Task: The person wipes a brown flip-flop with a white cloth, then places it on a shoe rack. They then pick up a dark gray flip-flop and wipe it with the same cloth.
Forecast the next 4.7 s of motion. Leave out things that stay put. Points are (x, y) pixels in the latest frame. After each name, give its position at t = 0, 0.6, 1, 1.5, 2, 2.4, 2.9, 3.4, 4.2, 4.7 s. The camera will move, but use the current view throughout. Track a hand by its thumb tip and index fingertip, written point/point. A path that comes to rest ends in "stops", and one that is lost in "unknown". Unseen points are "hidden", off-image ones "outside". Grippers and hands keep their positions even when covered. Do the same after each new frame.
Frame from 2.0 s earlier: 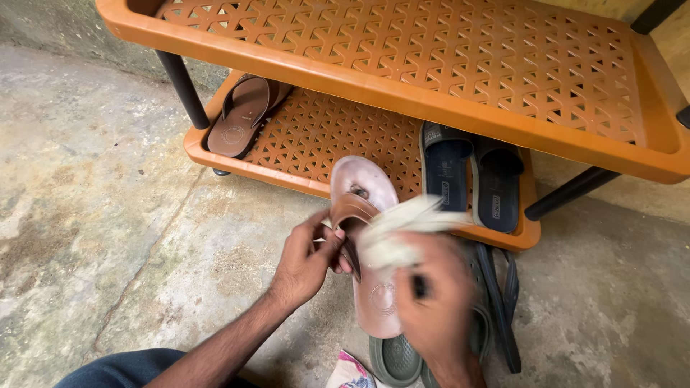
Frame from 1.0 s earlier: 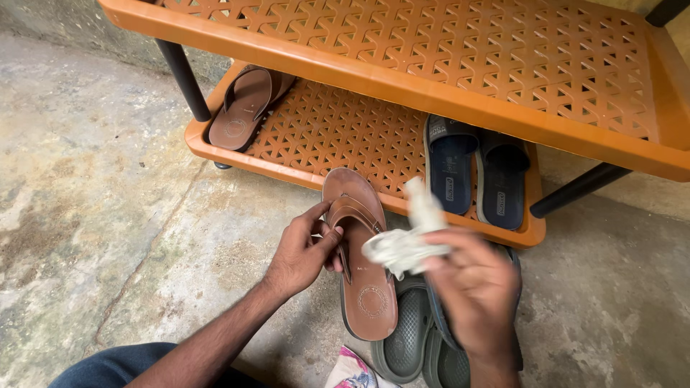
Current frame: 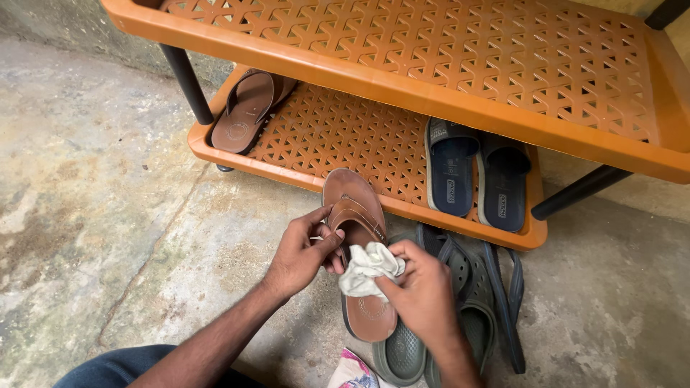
brown flip-flop: (361, 252) (353, 246) (355, 259) (373, 278) (382, 285) (383, 281) (380, 275) (381, 277) (377, 304) (379, 299)
white cloth: (371, 269) (498, 294) (454, 265) (475, 241) (548, 276) (469, 250) (426, 264) (422, 251) (440, 271) (416, 258)
left hand: (340, 233)/(334, 206) (336, 234)/(336, 207) (339, 261)/(347, 231) (356, 285)/(366, 259) (364, 291)/(378, 263) (362, 280)/(377, 253) (357, 272)/(374, 238) (359, 274)/(375, 241) (363, 307)/(384, 283) (362, 289)/(383, 256)
right hand: (378, 277)/(384, 257) (478, 277)/(463, 266) (479, 298)/(458, 252) (518, 280)/(503, 237) (552, 297)/(546, 257) (486, 258)/(499, 230) (443, 261)/(442, 238) (415, 273)/(424, 224) (450, 268)/(456, 259) (417, 284)/(411, 239)

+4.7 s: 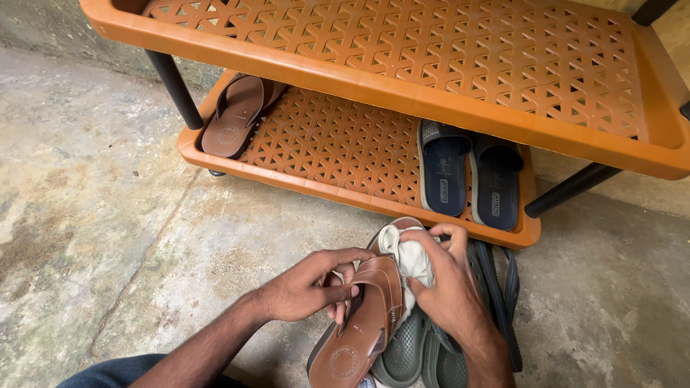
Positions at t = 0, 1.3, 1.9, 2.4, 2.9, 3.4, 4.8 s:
brown flip-flop: (372, 302) (367, 302) (366, 295) (369, 265) (358, 256) stops
white cloth: (409, 259) (390, 274) (417, 247) (407, 265) (348, 251) (345, 271) (346, 315)
left hand: (355, 291)/(376, 258) (353, 300)/(377, 273) (352, 301)/(373, 272) (348, 270)/(357, 245) (336, 263)/(340, 242) (331, 263)/(336, 236) (343, 259)/(336, 241)
right hand: (411, 284)/(404, 240) (382, 291)/(384, 252) (419, 258)/(415, 236) (404, 270)/(405, 249) (353, 284)/(350, 259) (341, 314)/(344, 299) (343, 330)/(337, 323)

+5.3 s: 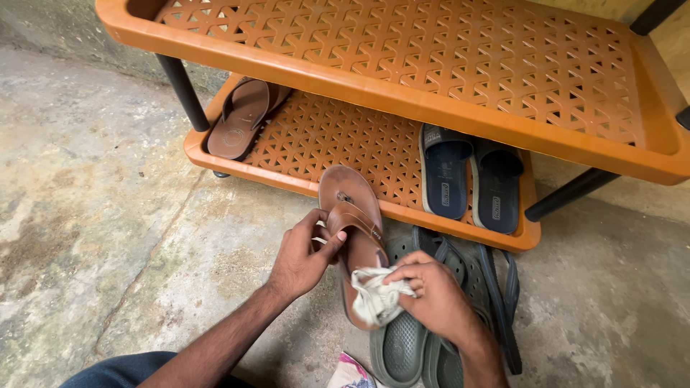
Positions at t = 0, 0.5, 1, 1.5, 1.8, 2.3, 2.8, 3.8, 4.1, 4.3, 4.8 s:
white cloth: (378, 294) (388, 280) (437, 254) (356, 275) (360, 312) (367, 302) (457, 250) (380, 281) (397, 270) (365, 290) (388, 255)
right hand: (393, 301)/(381, 281) (407, 280)/(402, 261) (460, 269)/(457, 240) (370, 288)/(367, 275) (372, 315)/(363, 289) (366, 325)/(361, 294) (435, 270)/(433, 241) (383, 282)/(386, 268) (391, 278)/(381, 257) (365, 299)/(360, 271) (384, 262)/(381, 248)

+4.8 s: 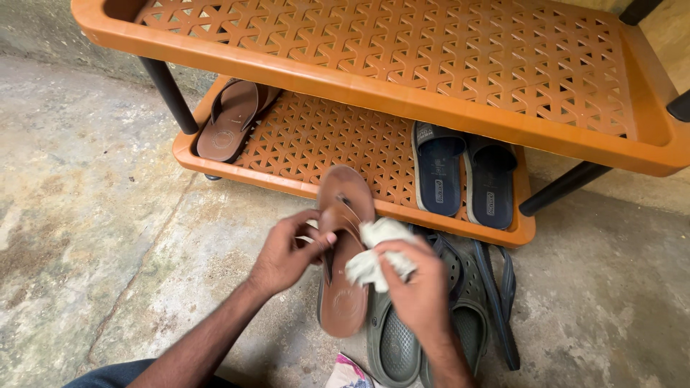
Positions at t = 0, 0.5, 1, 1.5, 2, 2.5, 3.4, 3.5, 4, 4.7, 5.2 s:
brown flip-flop: (345, 251) (364, 265) (374, 302) (377, 298) (374, 259) (360, 249) stops
white cloth: (382, 254) (410, 254) (422, 247) (418, 245) (426, 251) (356, 253) (362, 320) (363, 315) (386, 274) (388, 266) (355, 286)
left hand: (334, 237)/(327, 220) (354, 262)/(354, 232) (370, 316)/(379, 284) (377, 308)/(383, 273) (363, 264)/(360, 231) (345, 239)/(339, 222) (335, 232)/(327, 220) (335, 232)/(328, 222) (337, 231)/(333, 225) stops
right hand: (378, 261)/(374, 248) (397, 263)/(397, 246) (404, 249)/(415, 234) (408, 248)/(417, 234) (411, 250)/(416, 235) (346, 277)/(347, 239) (363, 331)/(351, 315) (364, 334)/(350, 314) (408, 284)/(403, 253) (404, 270)/(404, 246) (350, 312)/(352, 264)

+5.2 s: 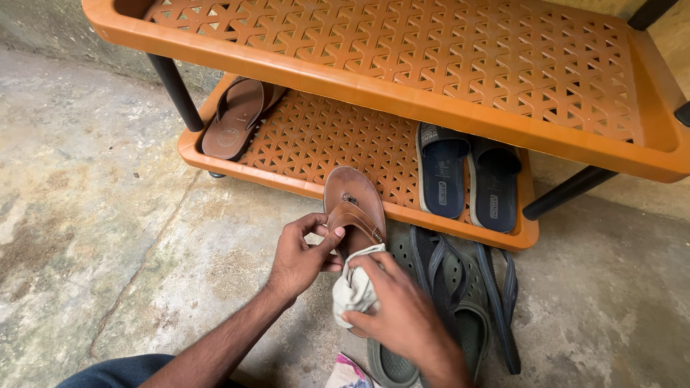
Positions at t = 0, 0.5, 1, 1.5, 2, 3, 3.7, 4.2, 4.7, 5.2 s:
brown flip-flop: (359, 250) (358, 252) (360, 254) (357, 252) (359, 255) (350, 240) (368, 267) (374, 276) (374, 288) (378, 292)
white cloth: (357, 287) (410, 279) (399, 268) (365, 292) (385, 297) (367, 289) (396, 261) (415, 257) (450, 255) (461, 272)
left hand: (341, 231)/(338, 225) (340, 230)/(337, 228) (341, 230)/(340, 230) (342, 232)/(338, 232) (342, 231)/(339, 229) (340, 236)/(329, 219) (351, 244)/(356, 234) (360, 262)/(365, 236) (364, 280)/(369, 249) (367, 288)/(373, 259)
right hand: (352, 312)/(355, 265) (411, 290)/(399, 272) (403, 275)/(399, 246) (361, 311)/(359, 272) (397, 288)/(382, 284) (379, 301)/(378, 265) (408, 268)/(412, 240) (422, 261)/(428, 232) (463, 263)/(478, 233) (456, 271)/(461, 237)

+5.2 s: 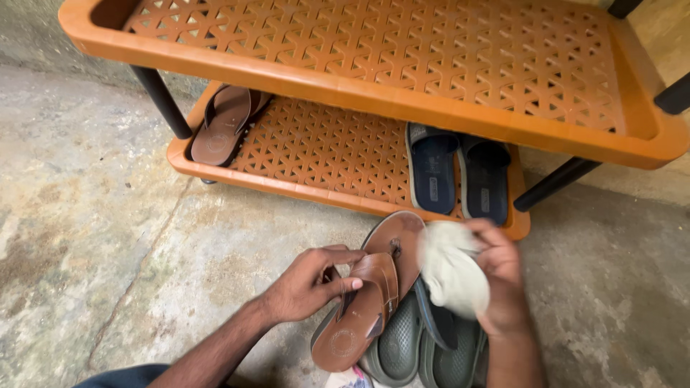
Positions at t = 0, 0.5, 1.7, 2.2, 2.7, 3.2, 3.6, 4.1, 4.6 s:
brown flip-flop: (371, 291) (370, 290) (361, 255) (361, 254) (370, 262) (358, 262) (345, 252) (343, 240) (345, 242)
white cloth: (452, 267) (414, 248) (408, 253) (469, 240) (398, 236) (400, 245) (334, 326) (334, 304) (438, 272)
left hand: (360, 287)/(366, 258) (361, 284)/(364, 254) (342, 250)/(339, 224) (342, 248)/(342, 223) (357, 273)/(358, 241) (348, 282)/(347, 257) (338, 266)/(329, 243) (329, 245)/(320, 228) (321, 226)/(324, 212)
right hand: (447, 266)/(450, 232) (426, 260)/(430, 229) (427, 260)/(436, 236) (471, 271)/(477, 235) (432, 253)/(435, 233) (420, 255)/(421, 239) (338, 319)/(332, 307) (341, 313)/(332, 306) (404, 277)/(390, 258)

